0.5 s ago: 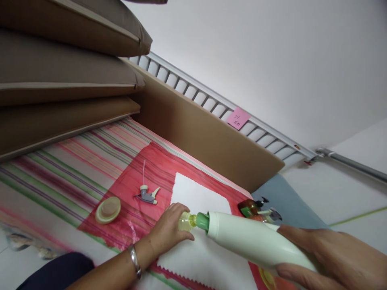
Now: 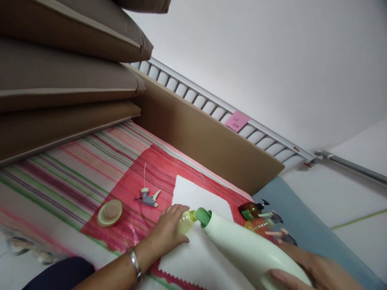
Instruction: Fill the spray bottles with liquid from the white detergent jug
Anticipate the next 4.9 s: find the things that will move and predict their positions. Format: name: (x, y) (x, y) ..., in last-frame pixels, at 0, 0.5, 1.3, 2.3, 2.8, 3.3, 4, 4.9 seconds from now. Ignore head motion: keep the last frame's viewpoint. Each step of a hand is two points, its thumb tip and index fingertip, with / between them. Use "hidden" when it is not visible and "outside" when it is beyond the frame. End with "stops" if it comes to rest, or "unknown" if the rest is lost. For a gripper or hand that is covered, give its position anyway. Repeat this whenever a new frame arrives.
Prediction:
translucent yellow spray bottle: (186, 222) (167, 203) (175, 217) (182, 222) (185, 225) (187, 228) (190, 233) (188, 233)
gray and green trigger spray head: (149, 200) (149, 200) (149, 200) (181, 221) outside (295, 268) (224, 228) (212, 225)
left hand: (188, 243)/(189, 211) (174, 209)/(170, 187) (181, 232)/(180, 200) unknown

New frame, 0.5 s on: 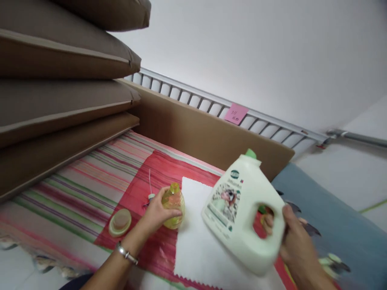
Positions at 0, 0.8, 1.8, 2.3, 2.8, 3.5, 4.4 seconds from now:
translucent yellow spray bottle: (173, 207) (182, 220) (189, 225) (193, 227) (196, 230) (200, 234) (198, 235)
gray and green trigger spray head: (151, 200) (151, 200) (186, 223) outside (296, 257) (225, 225) (213, 223)
left hand: (180, 212)/(174, 190) (189, 234)/(185, 203) unknown

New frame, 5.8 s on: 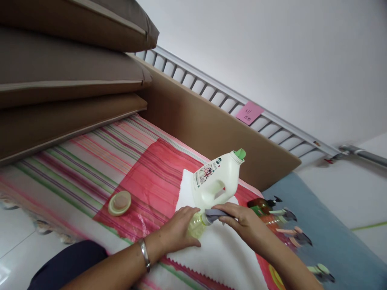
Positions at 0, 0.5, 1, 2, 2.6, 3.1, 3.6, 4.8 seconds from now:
translucent yellow spray bottle: (196, 225) (196, 225) (197, 225) (194, 232) (198, 228) (200, 239) (199, 241) (193, 238)
gray and green trigger spray head: (215, 214) (216, 216) (215, 214) (214, 220) (209, 206) (207, 201) (206, 202) (210, 214)
left hand: (202, 250)/(202, 211) (201, 248)/(200, 209) (202, 248)/(201, 211) (208, 225)/(211, 213) (207, 234)/(199, 212) (209, 221)/(203, 210) (216, 225)/(210, 211) (213, 209)/(215, 211)
right hand: (219, 216)/(212, 214) (216, 216)/(212, 213) (214, 212)/(211, 200) (229, 229)/(208, 219) (209, 211)/(211, 211) (206, 209)/(207, 205) (206, 211)/(207, 206) (206, 224)/(203, 206)

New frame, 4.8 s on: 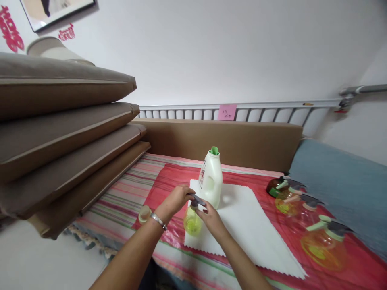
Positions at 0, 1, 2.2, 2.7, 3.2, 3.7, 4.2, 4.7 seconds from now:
translucent yellow spray bottle: (192, 222) (192, 223) (193, 222) (193, 221) (194, 221) (196, 219) (196, 227) (213, 238)
gray and green trigger spray head: (197, 201) (197, 201) (195, 201) (197, 201) (201, 196) (210, 185) (211, 194) (236, 210)
left hand: (193, 195)/(197, 197) (192, 196)/(197, 199) (193, 196)/(195, 198) (194, 197)/(196, 199) (186, 196)/(180, 181) (181, 217)/(194, 212) (182, 223)/(193, 219) (196, 235)/(205, 226)
right hand: (197, 209)/(196, 199) (192, 207)/(192, 200) (190, 208)/(195, 200) (190, 207)/(192, 202) (195, 204)/(195, 201) (204, 195)/(201, 190) (204, 209)/(202, 197) (227, 218)/(225, 195)

